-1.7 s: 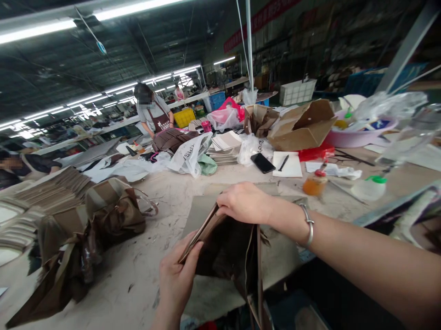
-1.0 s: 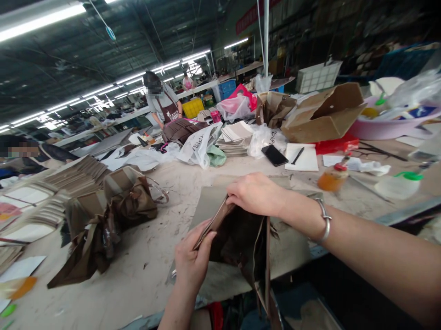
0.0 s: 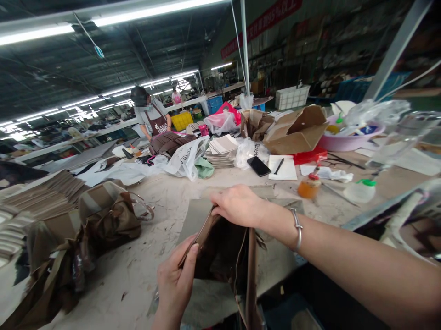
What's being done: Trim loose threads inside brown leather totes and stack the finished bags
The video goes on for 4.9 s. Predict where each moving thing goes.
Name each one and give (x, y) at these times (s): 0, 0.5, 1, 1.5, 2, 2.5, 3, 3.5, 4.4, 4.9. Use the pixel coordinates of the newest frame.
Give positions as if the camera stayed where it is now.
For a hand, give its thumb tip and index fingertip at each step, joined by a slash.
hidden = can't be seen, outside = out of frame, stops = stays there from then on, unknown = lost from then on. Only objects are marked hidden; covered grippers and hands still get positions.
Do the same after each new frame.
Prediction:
brown leather tote bag: (226, 258) (225, 257) (224, 253) (226, 252) (226, 248) (225, 250) (224, 248) (222, 245) (235, 254) (234, 244)
left hand: (198, 247)/(198, 237) (210, 228)/(208, 220) (210, 216)/(206, 228) (213, 220)/(208, 226) (212, 204)/(211, 212) (215, 206)/(212, 210) (218, 197)/(217, 203) (219, 199)/(221, 196) (206, 228)/(211, 205) (227, 207)/(223, 212)
right hand: (214, 211)/(216, 205) (215, 207)/(217, 211) (225, 204)/(221, 198) (220, 201)/(223, 199) (225, 205)/(219, 194) (225, 193)/(226, 193) (226, 195)/(227, 181) (249, 295)/(242, 259) (257, 211)/(245, 193) (255, 203)/(250, 206)

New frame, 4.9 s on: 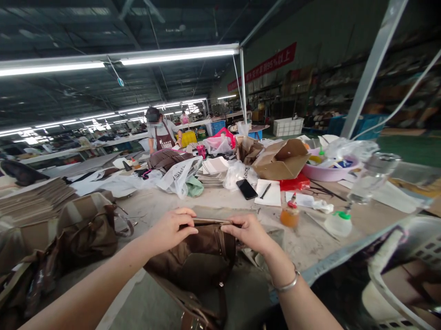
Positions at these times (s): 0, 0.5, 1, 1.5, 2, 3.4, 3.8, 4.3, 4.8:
brown leather tote bag: (196, 270) (194, 269) (193, 270) (193, 271) (193, 271) (195, 272) (193, 273) (193, 271) (189, 294)
left hand: (197, 230)/(193, 234) (196, 222)/(194, 227) (196, 223)/(192, 228) (196, 222)/(191, 227) (196, 221)/(190, 227) (189, 224)/(188, 228) (191, 222)/(188, 226) (185, 232)/(181, 214) (167, 246)/(177, 230)
right hand: (224, 228)/(221, 230) (223, 226)/(218, 223) (218, 228)/(216, 212) (211, 225)/(211, 230) (210, 229)/(212, 221) (209, 229)/(217, 237) (205, 231)/(213, 239) (196, 225)/(205, 229) (206, 244)/(214, 255)

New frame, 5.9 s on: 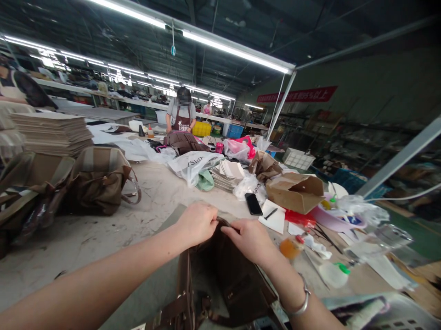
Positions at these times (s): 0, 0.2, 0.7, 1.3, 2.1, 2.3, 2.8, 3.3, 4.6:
brown leather tote bag: (224, 277) (223, 277) (210, 279) (223, 289) (215, 285) (215, 288) (216, 290) (218, 288) (220, 293)
left hand: (215, 220)/(212, 225) (219, 225)/(214, 224) (195, 224)/(210, 212) (221, 227)/(218, 230) (214, 230)/(216, 218) (214, 230)/(220, 226) (216, 226)/(217, 228) (217, 224)/(217, 224) (217, 221)/(220, 222)
right hand: (225, 227)/(233, 239) (228, 225)/(232, 235) (235, 231)/(238, 242) (231, 245)/(239, 237) (232, 227)/(234, 232) (231, 227)/(233, 232) (231, 227)/(233, 233) (232, 226)/(233, 232) (228, 231)/(233, 229)

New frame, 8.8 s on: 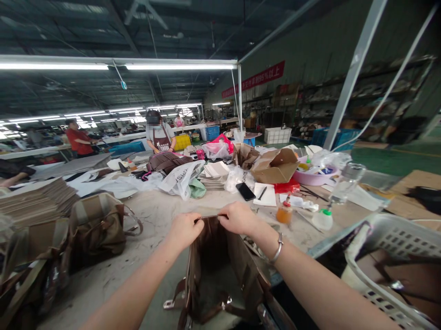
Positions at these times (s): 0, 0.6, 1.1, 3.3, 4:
brown leather tote bag: (220, 273) (222, 270) (219, 268) (189, 273) (203, 268)
grey-beige wiping cloth: (258, 247) (258, 247) (258, 247) (227, 219) (228, 237)
left hand: (199, 222)/(202, 225) (201, 218)/(200, 221) (196, 216)/(198, 213) (170, 326)/(148, 263) (200, 267)/(201, 264)

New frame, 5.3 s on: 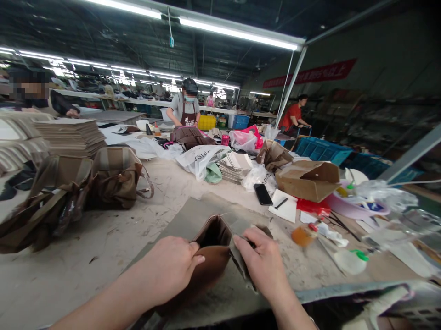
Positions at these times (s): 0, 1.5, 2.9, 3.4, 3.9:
brown leather tote bag: (203, 261) (198, 270) (169, 249) (176, 264) (183, 278)
grey-beige wiping cloth: (247, 257) (238, 272) (272, 293) (282, 303) (267, 329)
left hand: (201, 254)/(191, 263) (183, 287)/(184, 289) (128, 250)/(133, 240) unknown
right hand: (239, 237)/(246, 255) (224, 258)/(216, 253) (295, 243)/(284, 241) (289, 257)/(275, 240) (263, 284)/(255, 291)

